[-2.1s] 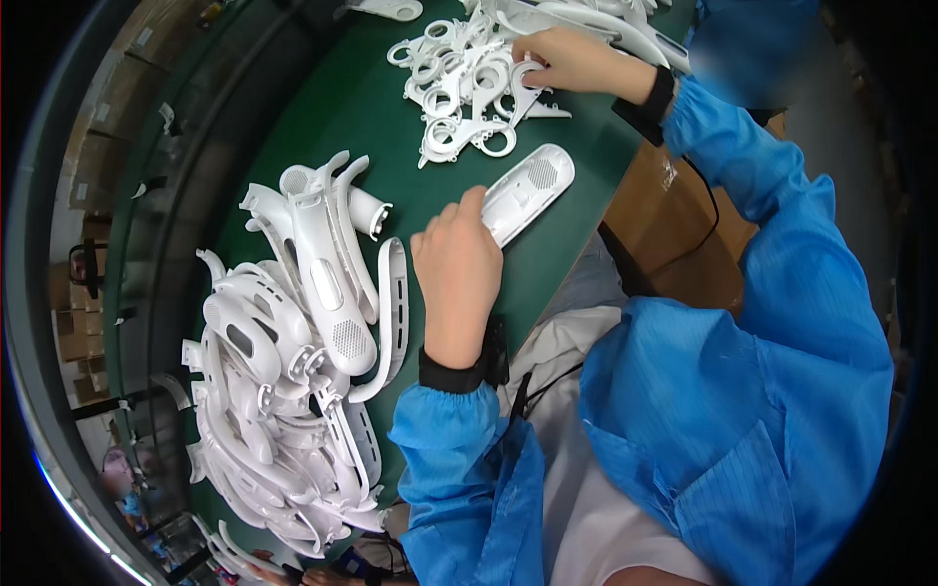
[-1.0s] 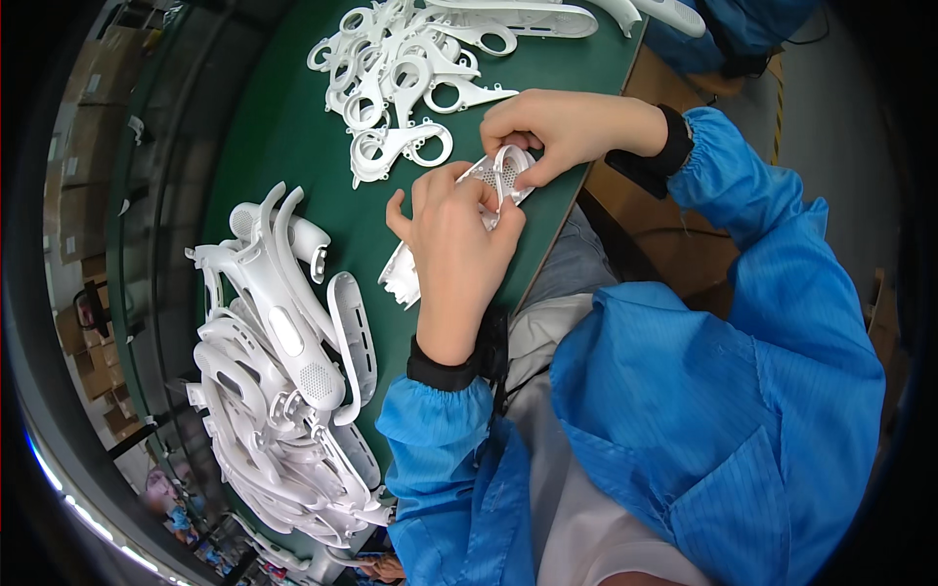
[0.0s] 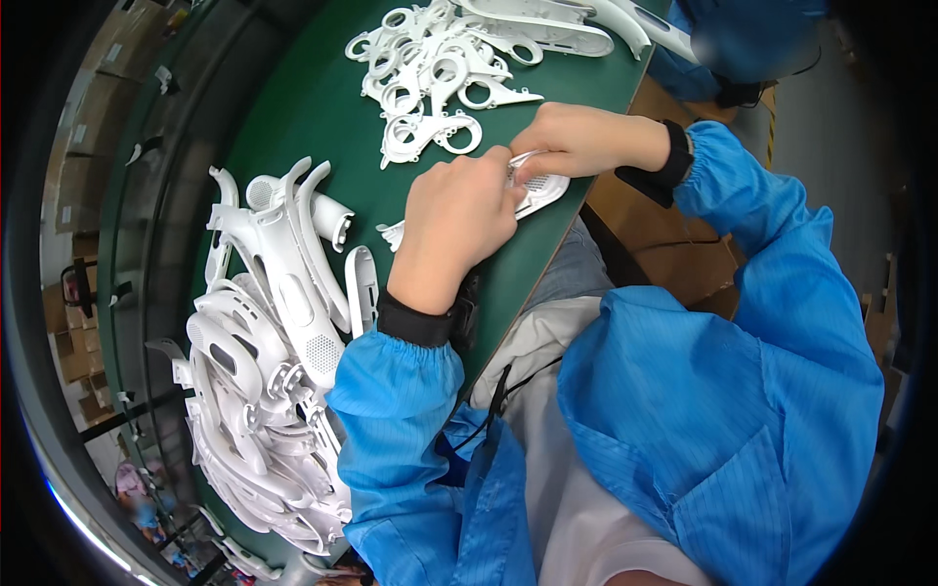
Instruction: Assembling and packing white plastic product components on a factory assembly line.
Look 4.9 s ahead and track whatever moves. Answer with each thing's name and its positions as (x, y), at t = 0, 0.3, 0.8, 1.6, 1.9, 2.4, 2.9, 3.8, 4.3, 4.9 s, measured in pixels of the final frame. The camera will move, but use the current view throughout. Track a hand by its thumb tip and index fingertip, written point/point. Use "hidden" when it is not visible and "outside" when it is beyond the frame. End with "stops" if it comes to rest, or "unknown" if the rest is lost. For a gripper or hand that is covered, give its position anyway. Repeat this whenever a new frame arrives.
white curved shell with grille: (491, 202) (484, 157) (304, 35) (270, 20) (270, 20) (270, 20) (270, 20) hidden hidden hidden
white ring bracket: (520, 176) (529, 147) hidden hidden hidden hidden hidden hidden hidden hidden
white curved shell with silver inset: (223, 190) (223, 190) (223, 190) (255, 103) (317, 107) (188, 280) (267, 317) (219, 355) stops
white curved shell with grille: (167, 356) (167, 356) (167, 356) (167, 356) (167, 356) (167, 356) (167, 356) (167, 356) (151, 229) (507, 122)
left hand: (514, 192)/(502, 166) (495, 218)/(469, 184) (541, 204)/(537, 204) (548, 199)/(544, 198) (530, 189)/(521, 172) (526, 193)/(526, 180) (559, 199)/(554, 178) (569, 195)/(568, 191) (572, 199)/(570, 199) (429, 174)/(490, 151)
right hand: (521, 180)/(534, 166) (530, 144)/(550, 135) (344, 14)/(367, 9) (318, 52)/(330, 47) (432, 50)/(429, 50) (285, 234)/(264, 239) (294, 289)/(258, 287) (166, 220)/(173, 205) (205, 177)/(199, 168) (551, 244)/(535, 215)

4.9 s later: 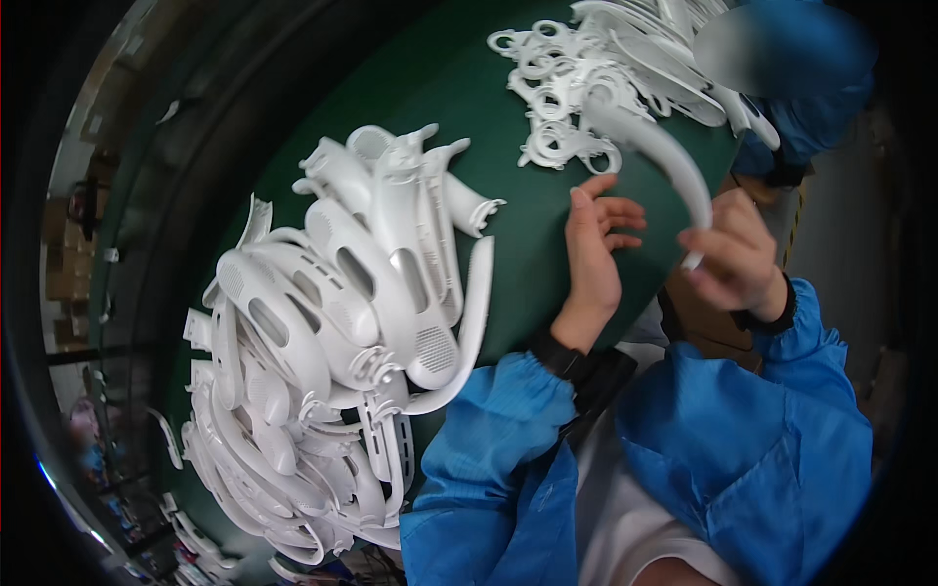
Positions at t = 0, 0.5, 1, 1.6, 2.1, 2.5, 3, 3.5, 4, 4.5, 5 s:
white curved shell with grille: (667, 158) (627, 250) (570, 233) (577, 232) (562, 233) (557, 238) (633, 181) (462, 9) outside outside hidden
white ring bracket: hidden hidden (612, 80) (611, 207) (603, 215) (600, 219) (670, 181) hidden hidden hidden hidden
white curved shell with grille: (255, 223) (255, 223) (255, 223) (255, 223) (255, 223) (255, 223) (255, 223) (255, 223) (378, 94) (607, 97) (556, 246)
left hand: (580, 185)/(619, 182) (624, 231)/(610, 214) (578, 219)/(565, 199) (612, 231)/(589, 219) (600, 238)/(582, 234) (596, 233)/(576, 218) (654, 229)/(645, 196) (618, 220)/(614, 218) (622, 222)/(620, 218) (634, 232)/(625, 203) (546, 245)/(538, 224)
right hand: (684, 268)/(684, 239) (654, 143)/(634, 112) (639, 93)/(634, 88) (626, 193)/(628, 196) (624, 222)/(611, 194) (617, 228)/(599, 197) (684, 176)/(691, 172) (491, 11)/(505, 19) (404, 79)/(384, 75) (598, 122)/(589, 114) (580, 158)/(561, 133)

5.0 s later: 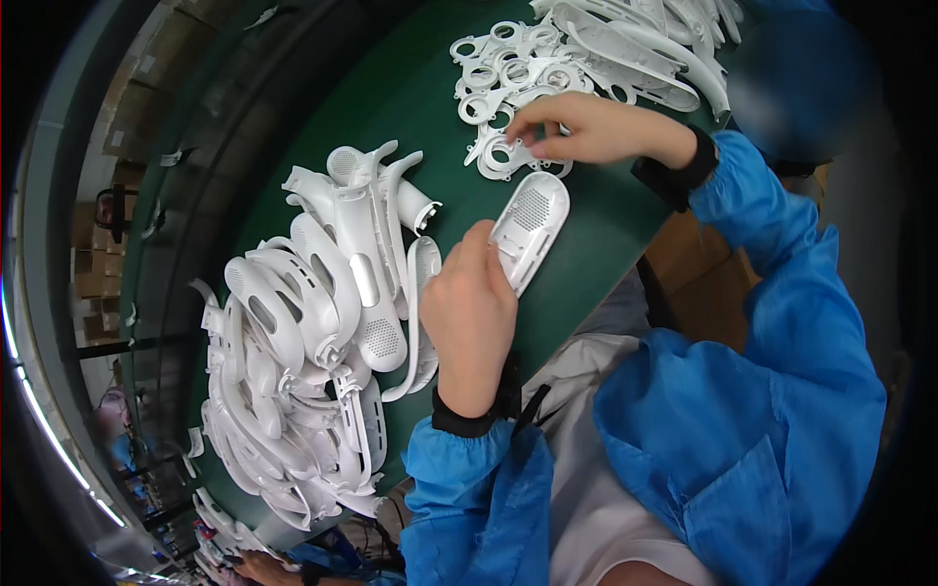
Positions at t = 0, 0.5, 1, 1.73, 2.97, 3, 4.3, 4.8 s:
white curved shell with grille: (520, 242) (505, 273) (527, 247) (527, 247) (296, 105) (266, 99) stops
white ring bracket: hidden (509, 124) (594, 210) (561, 233) hidden hidden hidden hidden
white ring bracket: hidden hidden hidden hidden hidden hidden (510, 109) (519, 128)
left hand: (487, 247)/(483, 227) (510, 259)/(517, 225) (575, 231)/(563, 220) (549, 236)/(528, 217) (596, 226)/(597, 220) (598, 224)/(598, 221) (606, 224)/(602, 223) (614, 220)/(608, 218)
right hand: (539, 156)/(521, 131) (512, 121)/(522, 102) (603, 208)/(613, 206) (586, 246)/(573, 212) (451, 22)/(465, 34) (442, 16)/(452, 27) (504, 90)/(495, 84) (498, 112)/(490, 111)

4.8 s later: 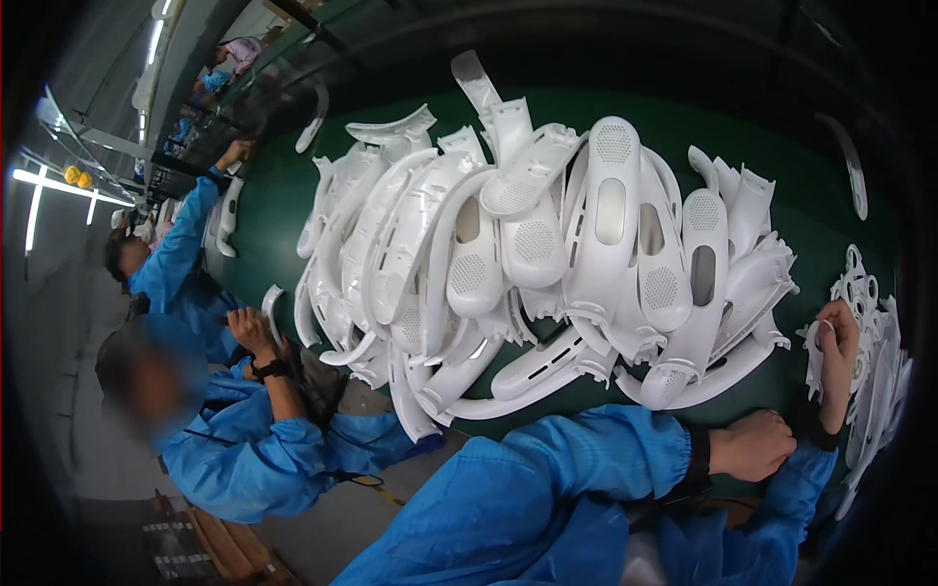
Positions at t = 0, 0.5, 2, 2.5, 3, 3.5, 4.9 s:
white curved shell with grille: (473, 82) (473, 82) (473, 82) (604, 80) (811, 102) (822, 442) (787, 425)
white ring bracket: (815, 352) (831, 372) (817, 160) (656, 109) hidden hidden (788, 445)
left hand: (774, 462)/(773, 456) (777, 469)/(786, 457) (781, 444)/(785, 434) (788, 448)/(791, 439) (778, 438)/(787, 432) (805, 426)/(815, 406) (776, 449)/(772, 437)
right hand: (821, 326)/(820, 320) (835, 342)/(836, 338) (823, 152)/(826, 159) (624, 102)/(651, 93) (851, 189)/(845, 173) (762, 497)/(779, 468) (781, 457)/(792, 443)

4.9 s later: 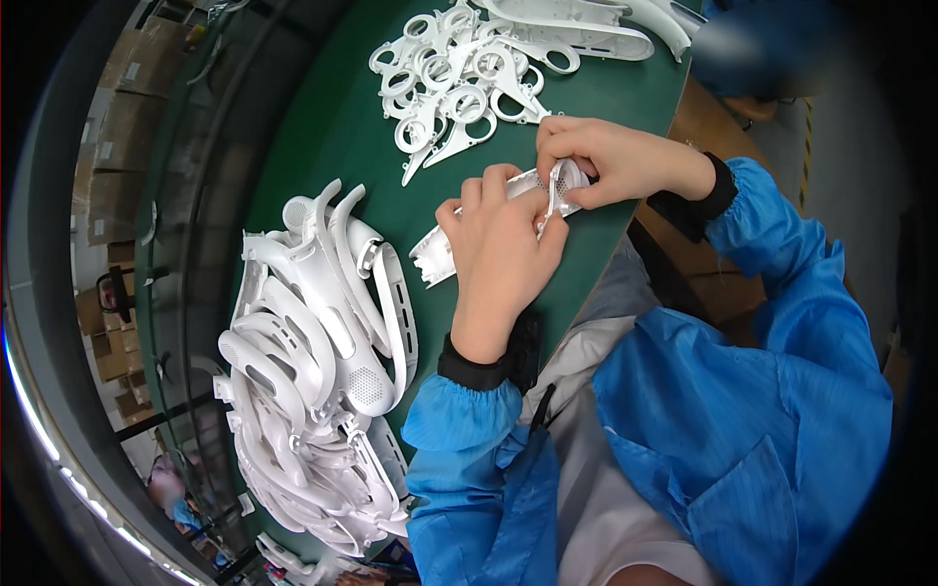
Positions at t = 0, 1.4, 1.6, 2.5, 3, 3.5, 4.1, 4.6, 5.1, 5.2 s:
white curved shell with grille: (491, 223) (514, 31) (380, 33) (359, 9) outside outside hidden hidden hidden hidden
white curved shell with grille: (210, 413) (210, 413) (210, 413) (150, 345) (235, 286) (449, 220) (408, 349) hidden hidden hidden
white curved shell with silver inset: (214, 431) (214, 431) (214, 431) (214, 431) (214, 431) (214, 431) (214, 431) (205, 271) (260, 386) (304, 409)
left hand: (550, 215)/(534, 219) (566, 215)/(561, 210) (570, 200)/(566, 195) (604, 201)/(595, 189) (535, 167)/(555, 183) (533, 193)/(496, 181) (503, 226)/(494, 220) (187, 389)/(187, 385) (531, 205)/(526, 206) (563, 203)/(559, 203)
right hand: (572, 201)/(556, 183) (586, 39)/(599, 56) (436, 3)/(461, 12) (260, 131)/(264, 121) (546, 47)/(535, 41) (569, 182)/(553, 162) (232, 191)/(221, 182) (218, 183)/(215, 182) (211, 364)/(198, 368) (226, 380)/(206, 380)

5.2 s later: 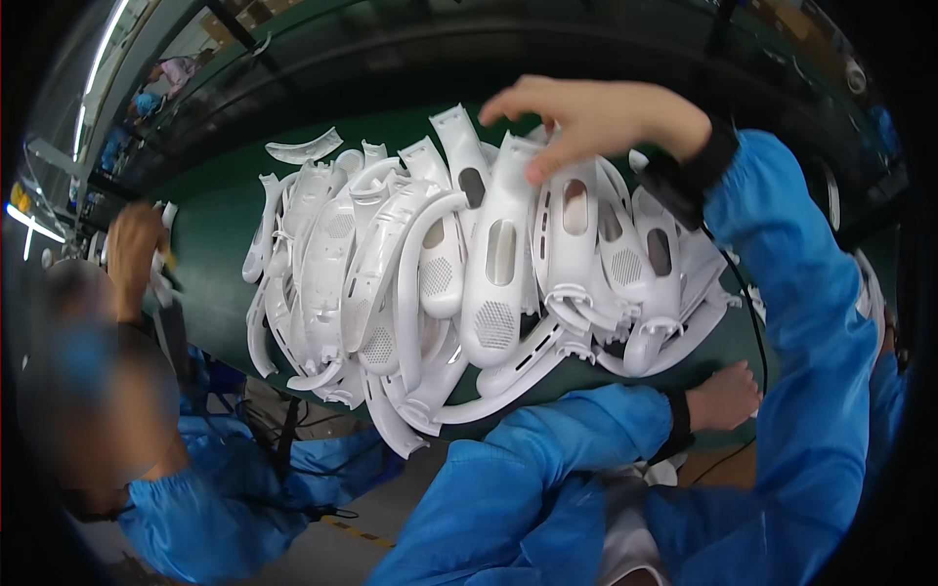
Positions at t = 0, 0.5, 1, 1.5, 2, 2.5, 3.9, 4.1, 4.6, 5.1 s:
white curved shell with grille: hidden hidden hidden hidden hidden hidden (719, 357) (719, 357) (725, 386) (732, 387)
white curved shell with silver inset: (501, 252) (562, 279) (562, 279) (562, 279) hidden hidden hidden hidden hidden hidden
white curved shell with silver inset: hidden (536, 139) (572, 98) (529, 223) (524, 234) (524, 234) hidden hidden hidden hidden
white ring bracket: hidden hidden hidden hidden hidden hidden (800, 329) (765, 370) (811, 402) (747, 399)
left hand: (741, 398)/(737, 395) (748, 409)/(750, 402) (744, 411)/(742, 404) (747, 410)/(748, 400) (744, 414)/(741, 408) (745, 417)/(741, 412) (714, 415)/(701, 414) (715, 380)/(712, 384) (730, 380)/(733, 367) (741, 400)/(743, 388)
right hand: (529, 144)/(493, 105) (588, 141)/(565, 116) (620, 76)/(604, 64) (567, 154)/(545, 136) (527, 140)/(500, 101) (808, 330)/(798, 310) (795, 327)/(796, 324) (762, 374)/(763, 370) (813, 409)/(813, 403) (750, 407)/(753, 402)

